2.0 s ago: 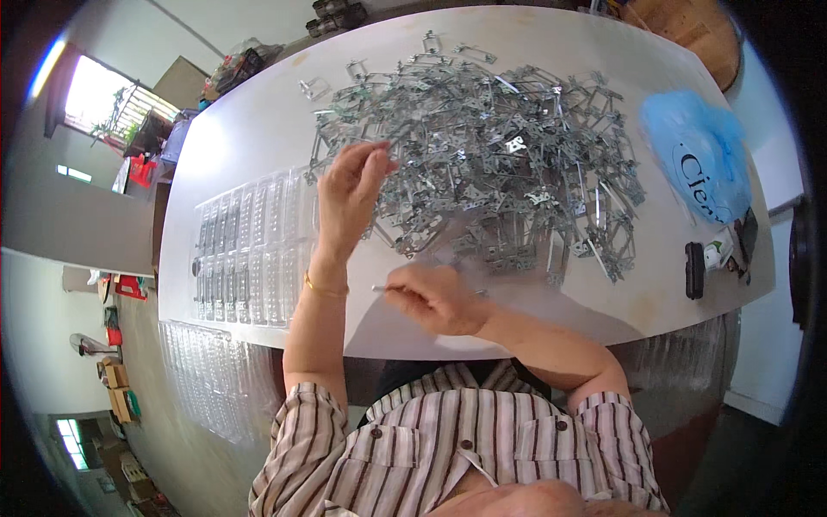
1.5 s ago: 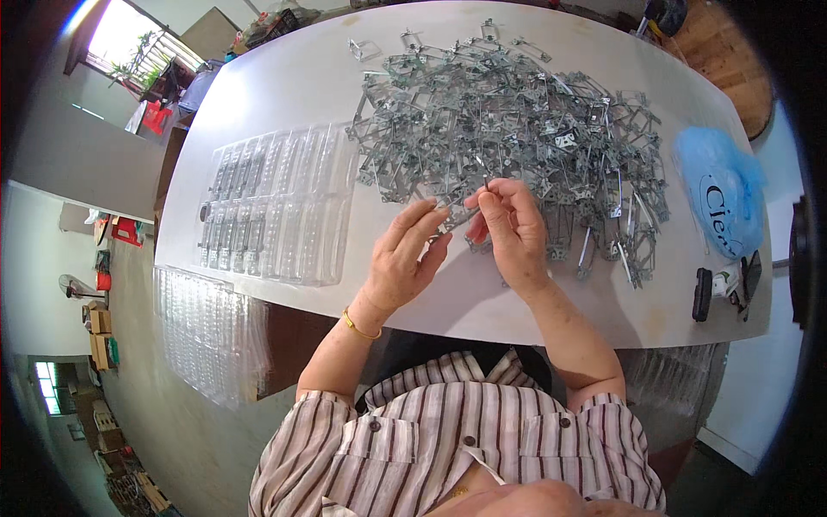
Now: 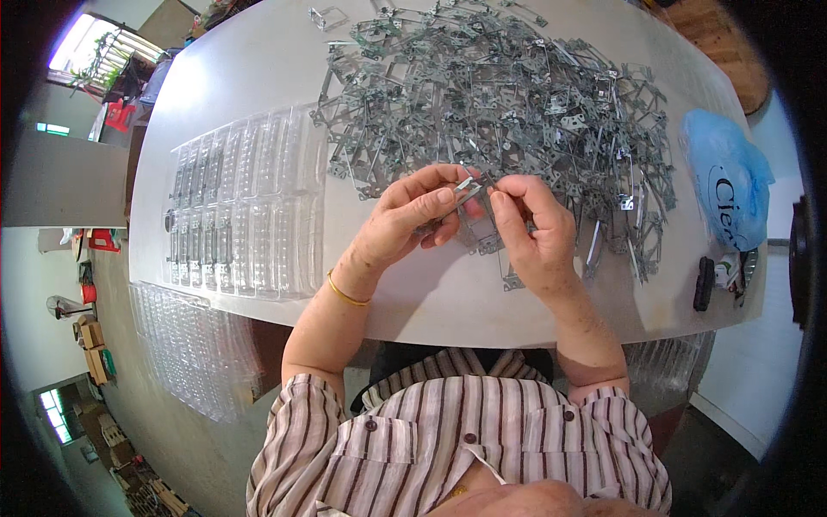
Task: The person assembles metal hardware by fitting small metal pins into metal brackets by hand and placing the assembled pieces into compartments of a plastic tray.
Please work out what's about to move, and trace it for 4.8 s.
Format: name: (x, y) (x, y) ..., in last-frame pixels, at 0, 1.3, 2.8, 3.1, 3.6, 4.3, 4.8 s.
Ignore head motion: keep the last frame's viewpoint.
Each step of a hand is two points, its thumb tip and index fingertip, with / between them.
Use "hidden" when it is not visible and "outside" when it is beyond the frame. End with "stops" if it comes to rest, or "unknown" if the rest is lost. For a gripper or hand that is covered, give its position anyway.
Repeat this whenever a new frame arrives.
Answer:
thin metal pin tool: (490, 189) (483, 197) (490, 209) (495, 229) (494, 232) (488, 192) (483, 197)
rectangular metal bracket: (452, 202) (454, 211) (459, 210) (466, 230) (467, 254) (439, 210) (446, 211)
left hand: (452, 188)/(473, 176) (460, 226)/(471, 198) (447, 219)/(462, 207) (451, 242)/(470, 224) (444, 265)/(474, 244) (438, 197)/(462, 194) (446, 202)/(462, 194)
right hand: (503, 195)/(501, 194) (492, 200)/(488, 203) (501, 190)/(484, 198) (494, 198)/(482, 212) (493, 202)/(495, 218) (511, 197)/(516, 191) (490, 207)/(501, 195)

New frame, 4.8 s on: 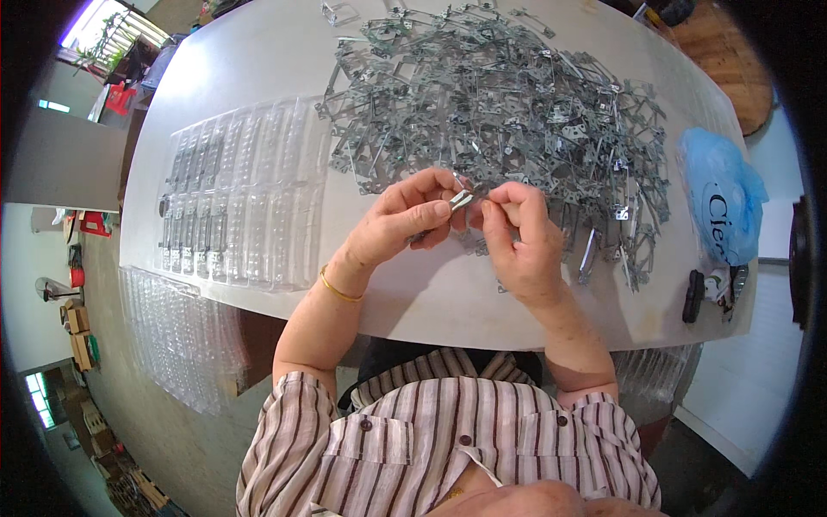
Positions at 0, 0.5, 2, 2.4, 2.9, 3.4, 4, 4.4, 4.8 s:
thin metal pin tool: (483, 198) (486, 205) (481, 203) (492, 189) (490, 194) (500, 199) (512, 205) (483, 192) (482, 191)
rectangular metal bracket: (446, 209) (464, 208) (454, 203) (445, 198) (451, 200) (460, 208) (475, 233) (438, 197) (446, 196)
left hand: (447, 200)/(462, 194) (459, 230)/(477, 195) (436, 189)/(445, 218) (432, 184)/(443, 207) (439, 193)/(451, 212) (452, 214)/(451, 223) (454, 240)/(450, 253) (422, 185)/(430, 211) (434, 197)/(442, 216)
right hand: (489, 208)/(501, 197) (499, 207)/(483, 223) (487, 211)/(491, 204) (499, 198)/(501, 195) (498, 202)/(502, 201) (495, 201)/(500, 193) (516, 184)/(506, 199) (493, 200)/(487, 202) (491, 202)/(486, 205)

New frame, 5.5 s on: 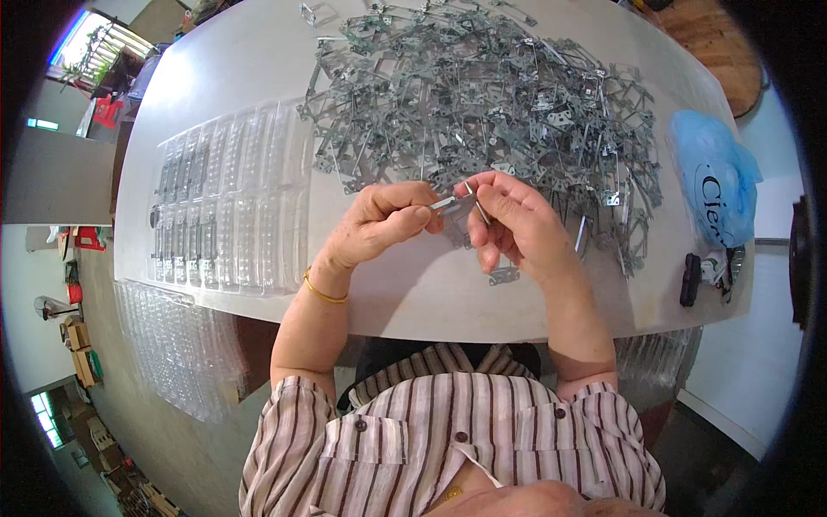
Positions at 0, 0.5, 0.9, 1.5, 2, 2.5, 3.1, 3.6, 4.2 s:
thin metal pin tool: (477, 203) (499, 197) (476, 184) (472, 189) (474, 190) (485, 177) hidden hidden hidden
rectangular metal bracket: (442, 206) (440, 213) (424, 201) (434, 196) (445, 200) (435, 191) (456, 196) (436, 244) (382, 284)
left hand: (427, 215)/(429, 231) (431, 218)/(431, 241) (417, 187)/(426, 215) (426, 192)/(429, 221) (438, 207)/(446, 218) (426, 192)/(432, 216) (411, 164)/(433, 175) (417, 211)/(417, 222) (386, 255)/(391, 254)
right hand: (487, 185)/(466, 193) (506, 174)/(505, 181) (490, 195)/(501, 186) (477, 200)/(488, 190) (479, 196)/(476, 203) (493, 186)/(485, 187) (504, 189)/(495, 182) (503, 220)/(495, 215) (457, 264)/(454, 256)

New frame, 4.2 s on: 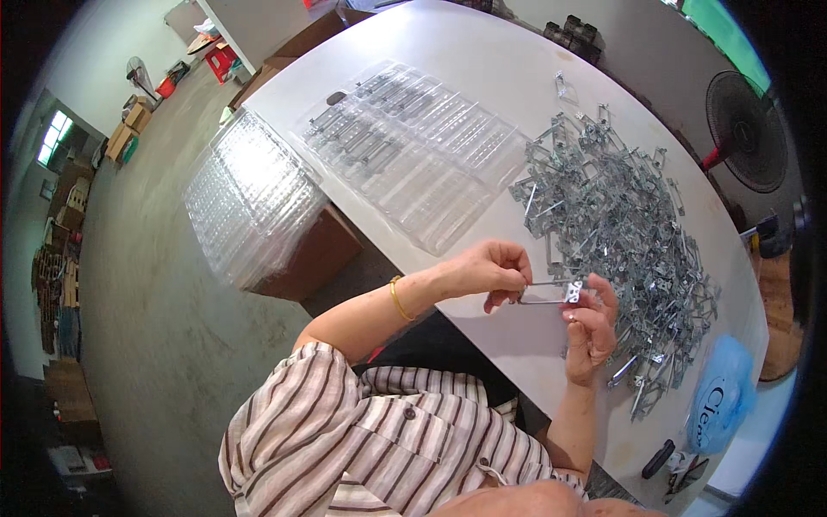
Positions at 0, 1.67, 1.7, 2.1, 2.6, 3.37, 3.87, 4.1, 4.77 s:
thin metal pin tool: hidden (516, 315) (518, 314) (528, 308) (532, 299) (541, 301) (528, 298) (527, 301) (498, 318)
rectangular metal bracket: (548, 292) hidden hidden (437, 112) stops
left hand: (527, 282)/(528, 284) (443, 94)/(437, 102) (455, 89)/(449, 100) (669, 384)/(587, 379) outside/(445, 482) (225, 106)/(200, 148) unknown
right hand: (575, 320)/(573, 314) (524, 319)/(526, 315) (525, 318)/(527, 315) (528, 312)/(525, 310) (538, 306)/(532, 307) (536, 308)/(532, 308) (534, 306)/(529, 307) (532, 308)/(528, 309) (508, 326)/(508, 325)

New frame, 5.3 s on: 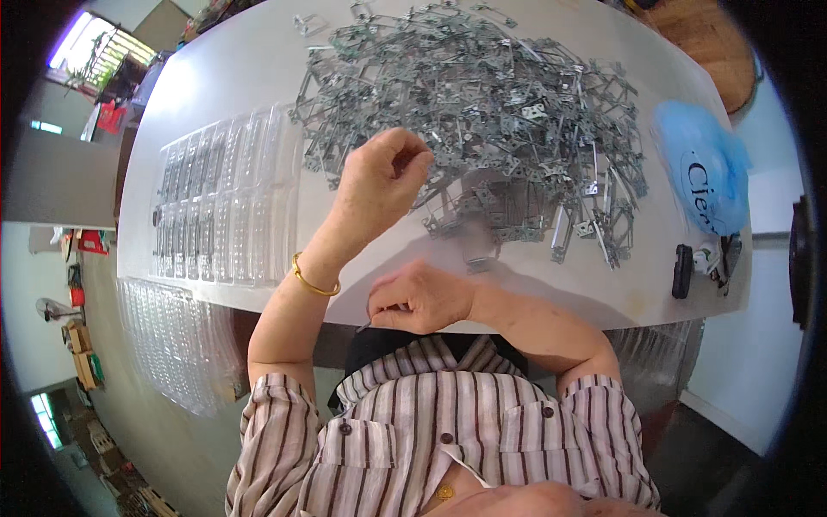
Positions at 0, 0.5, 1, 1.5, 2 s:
left hand: (428, 156)/(423, 155) (507, 97)/(499, 95) (427, 33)/(447, 18) (446, 35)/(471, 29) (425, 31)/(452, 18)

